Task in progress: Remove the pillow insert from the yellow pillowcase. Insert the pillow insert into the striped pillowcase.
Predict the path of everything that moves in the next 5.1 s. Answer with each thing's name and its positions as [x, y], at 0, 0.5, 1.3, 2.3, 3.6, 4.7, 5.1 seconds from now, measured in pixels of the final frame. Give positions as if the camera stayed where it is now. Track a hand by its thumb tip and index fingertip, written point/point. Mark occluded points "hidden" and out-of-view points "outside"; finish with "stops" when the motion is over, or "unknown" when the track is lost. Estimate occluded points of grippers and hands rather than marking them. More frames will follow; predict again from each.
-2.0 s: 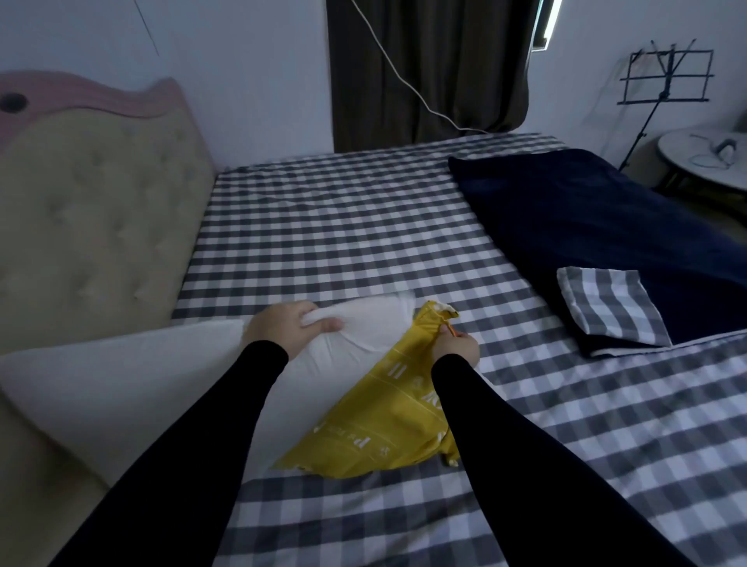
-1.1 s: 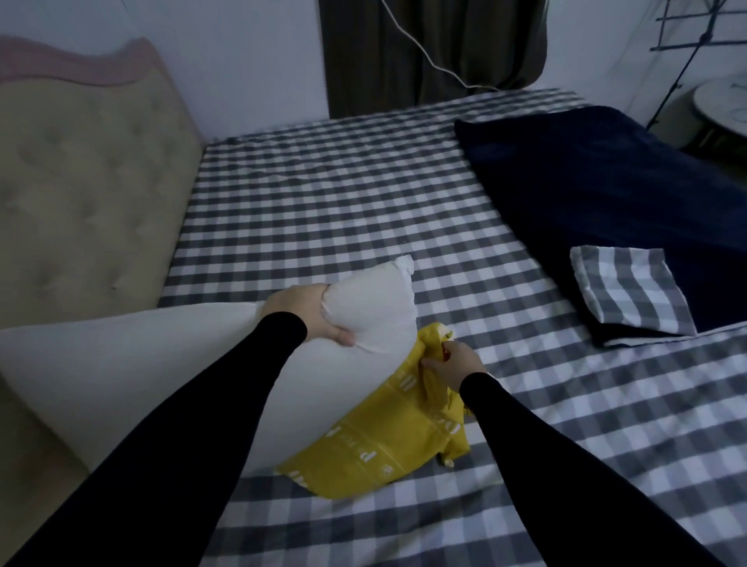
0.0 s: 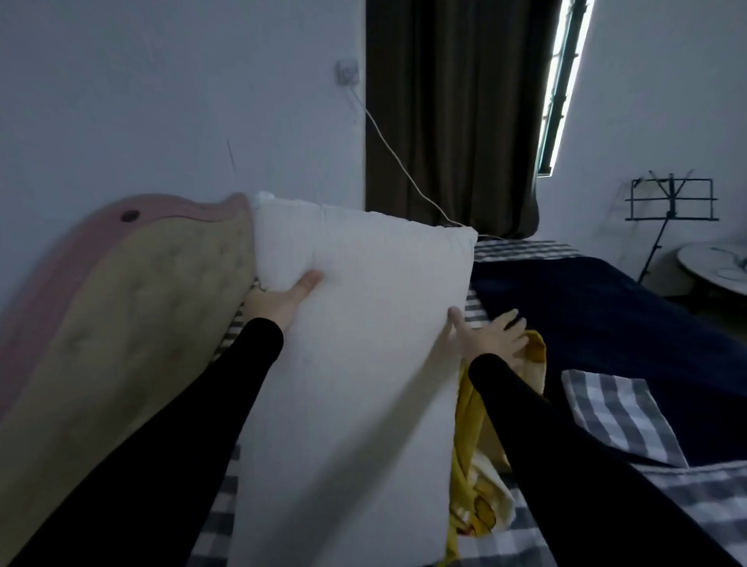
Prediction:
white pillow insert: [356, 392] [273, 451] [218, 430] [236, 467] stops
yellow pillowcase: [481, 450] [467, 457] stops
grey and white striped pillowcase: [621, 415] [621, 415] [621, 415] [621, 415] [626, 408] [447, 399] [422, 415]
left hand: [322, 269]/[276, 277] [236, 402]/[184, 376] [210, 403]/[182, 384] [335, 410]/[334, 401] [600, 435]/[587, 422] [424, 342]/[416, 349] [410, 316]/[410, 328]
right hand: [455, 306]/[515, 312] [333, 388]/[366, 363] [274, 393]/[315, 379] [378, 448]/[386, 445] [660, 440]/[663, 444] [477, 334]/[467, 343] [400, 373]/[390, 367]

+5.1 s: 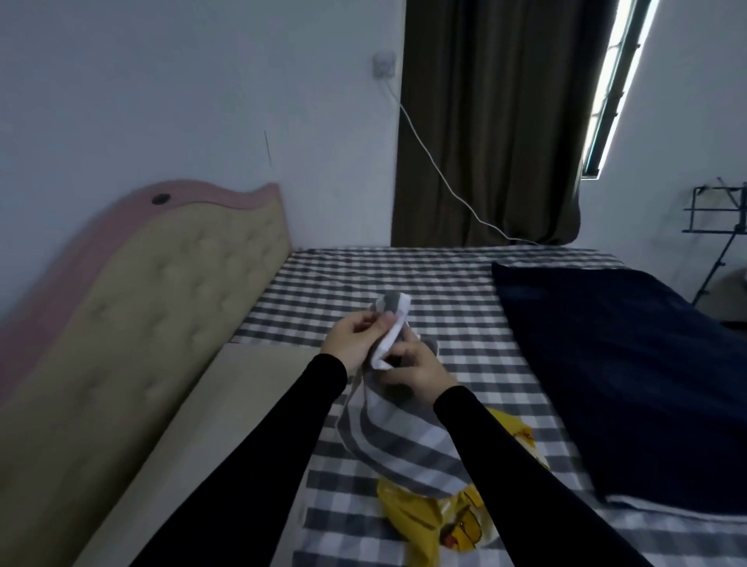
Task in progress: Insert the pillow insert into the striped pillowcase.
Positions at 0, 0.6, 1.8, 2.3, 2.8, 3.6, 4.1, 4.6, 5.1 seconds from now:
grey and white striped pillowcase: [391, 415] [336, 417] [319, 365] [310, 349] [324, 354] [343, 346] [357, 336] [346, 373] [342, 371]
left hand: [391, 313]/[392, 326] [336, 309]/[343, 322] [299, 227]/[297, 227] [288, 208]/[288, 204] [301, 277]/[276, 295] [314, 301]/[284, 313] [300, 224]/[288, 235] [312, 221]/[315, 245] [241, 245]/[236, 286]
right hand: [371, 370]/[365, 363] [386, 330]/[384, 330] [370, 234]/[368, 242] [330, 212]/[339, 206] [385, 222]/[386, 237] [415, 202]/[402, 203] [420, 200]/[418, 212] [366, 323]/[386, 337] [421, 288]/[423, 295]

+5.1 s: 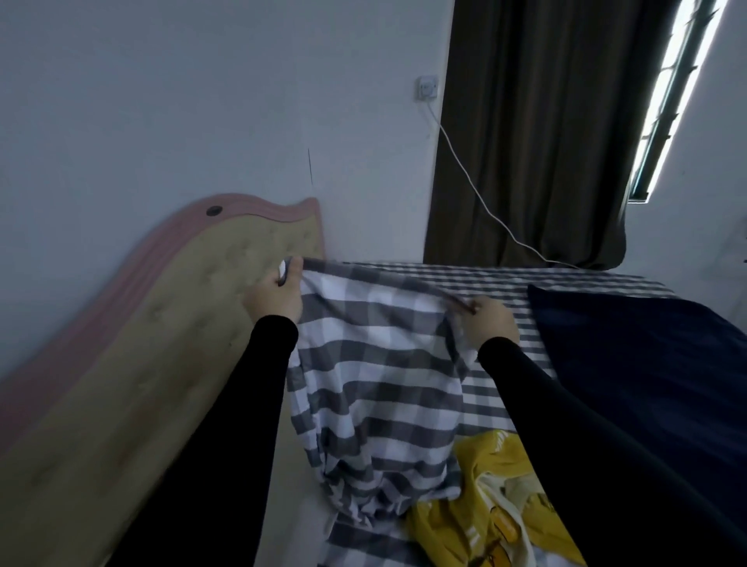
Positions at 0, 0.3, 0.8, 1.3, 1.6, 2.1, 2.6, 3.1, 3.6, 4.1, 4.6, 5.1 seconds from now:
white pillow insert: [289, 485] [289, 485] [289, 485] [289, 485] [289, 485] [289, 485] [289, 485] [289, 485] [260, 391] [233, 368] [166, 424] [252, 542]
grey and white striped pillowcase: [376, 386] [379, 411] [385, 439] [396, 360] [413, 276] [427, 406] [440, 443] stops
left hand: [294, 257]/[287, 297] [319, 289]/[308, 324] [342, 333]/[312, 343] [363, 223]/[344, 242] [338, 122]/[334, 158] [344, 395]/[338, 425] [315, 489]/[299, 514] [242, 434]/[231, 445] [258, 401]/[222, 403] [225, 373]/[203, 388] [239, 369]/[208, 359] [305, 485]/[274, 458]
right hand: [462, 307]/[463, 315] [483, 358]/[471, 357] [454, 366]/[470, 395] [472, 246]/[472, 268] [500, 154]/[498, 173] [488, 449]/[495, 470] [392, 492]/[404, 508] [319, 442]/[325, 446] [325, 401]/[348, 410] [317, 369]/[337, 386] [323, 432]/[328, 469] [432, 485]/[436, 497]

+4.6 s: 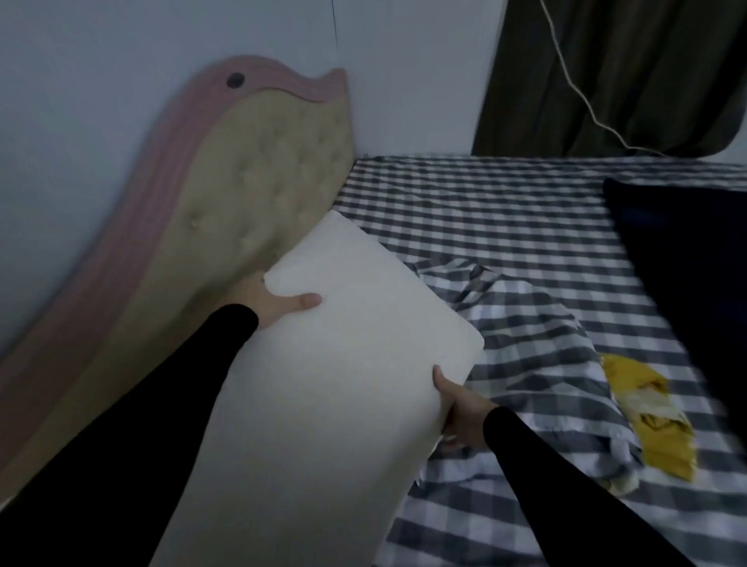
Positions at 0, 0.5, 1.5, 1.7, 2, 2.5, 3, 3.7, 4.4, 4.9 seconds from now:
white pillow insert: [298, 403] [358, 529] [401, 504] [411, 523] outside outside [423, 564] [433, 507] [468, 468] [471, 454]
grey and white striped pillowcase: [537, 357] [537, 357] [530, 364] [530, 358] [554, 372] [519, 332] [546, 356] [544, 318] [561, 329] [563, 374]
left hand: [324, 295]/[274, 281] [422, 426]/[370, 391] [458, 400]/[392, 368] [440, 411]/[385, 375] [498, 477]/[458, 429] [556, 475]/[509, 448] [447, 371]/[422, 394] [428, 315]/[403, 346] [457, 317]/[418, 348] [458, 314]/[436, 343]
right hand: [427, 364]/[424, 397] [545, 415]/[546, 426] [551, 413]/[545, 413] [570, 369]/[567, 378] [605, 373]/[601, 369] [597, 330]/[608, 353] [613, 403]/[616, 410] [662, 401]/[668, 398] [662, 390]/[647, 380] [634, 427]/[615, 404]

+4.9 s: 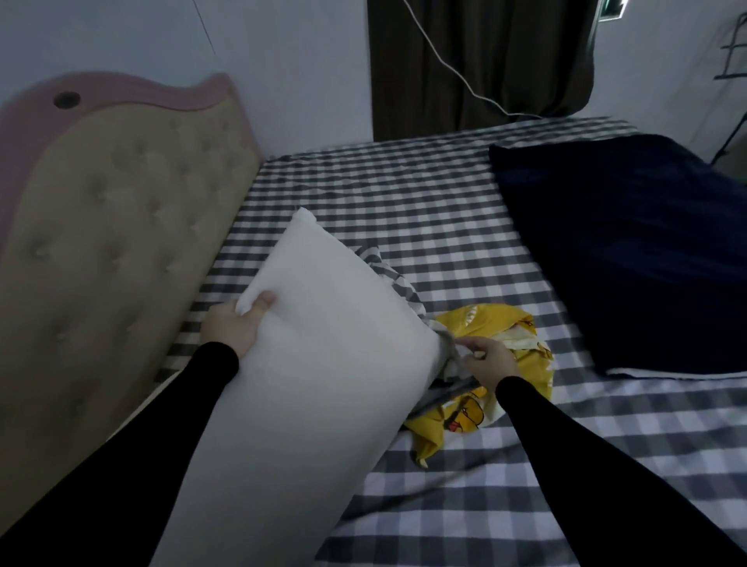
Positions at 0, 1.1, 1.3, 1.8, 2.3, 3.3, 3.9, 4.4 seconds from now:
white pillow insert: [274, 409] [305, 411] [304, 406] [299, 409] [298, 399] [315, 422] [325, 412] [317, 430]
grey and white striped pillowcase: [434, 327] [407, 302] [407, 302] [406, 293] [473, 370] [469, 332] [446, 287] [390, 294]
left hand: [273, 289]/[261, 320] [312, 305]/[302, 331] [312, 304]/[301, 332] [318, 301]/[308, 327] [294, 272]/[291, 308] [346, 290]/[337, 324] [379, 308]/[366, 298] [344, 326]/[334, 334]
right hand: [469, 358]/[457, 342] [424, 340]/[436, 350] [426, 342]/[437, 352] [413, 319]/[421, 334] [451, 314]/[450, 325] [444, 286]/[453, 286] [398, 227]/[409, 239] [362, 336]/[362, 344]

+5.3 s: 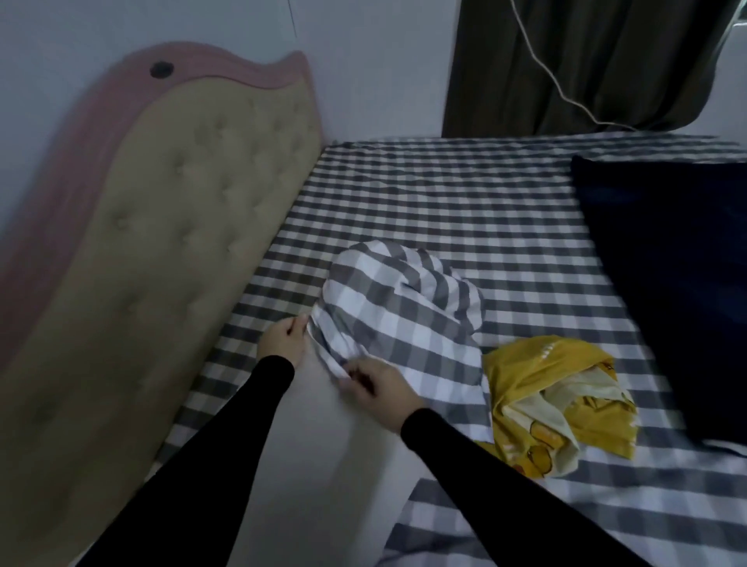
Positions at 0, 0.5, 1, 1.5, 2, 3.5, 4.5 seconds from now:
white pillow insert: [327, 468] [299, 451] [277, 411] [298, 424] [324, 432] [377, 423] [359, 468]
grey and white striped pillowcase: [403, 321] [386, 320] [380, 315] [382, 321] [387, 316] [425, 318] [375, 349]
left hand: [300, 313]/[302, 329] [302, 392]/[289, 384] [374, 406]/[355, 389] [389, 416]/[381, 417] [389, 339]/[373, 356] [364, 328]/[338, 315] [317, 401]/[294, 392]
right hand: [341, 380]/[343, 381] [426, 402]/[446, 387] [422, 388]/[422, 383] [422, 407]/[426, 408] [399, 393]/[401, 395] [451, 372]/[477, 380] [426, 402]/[447, 416]

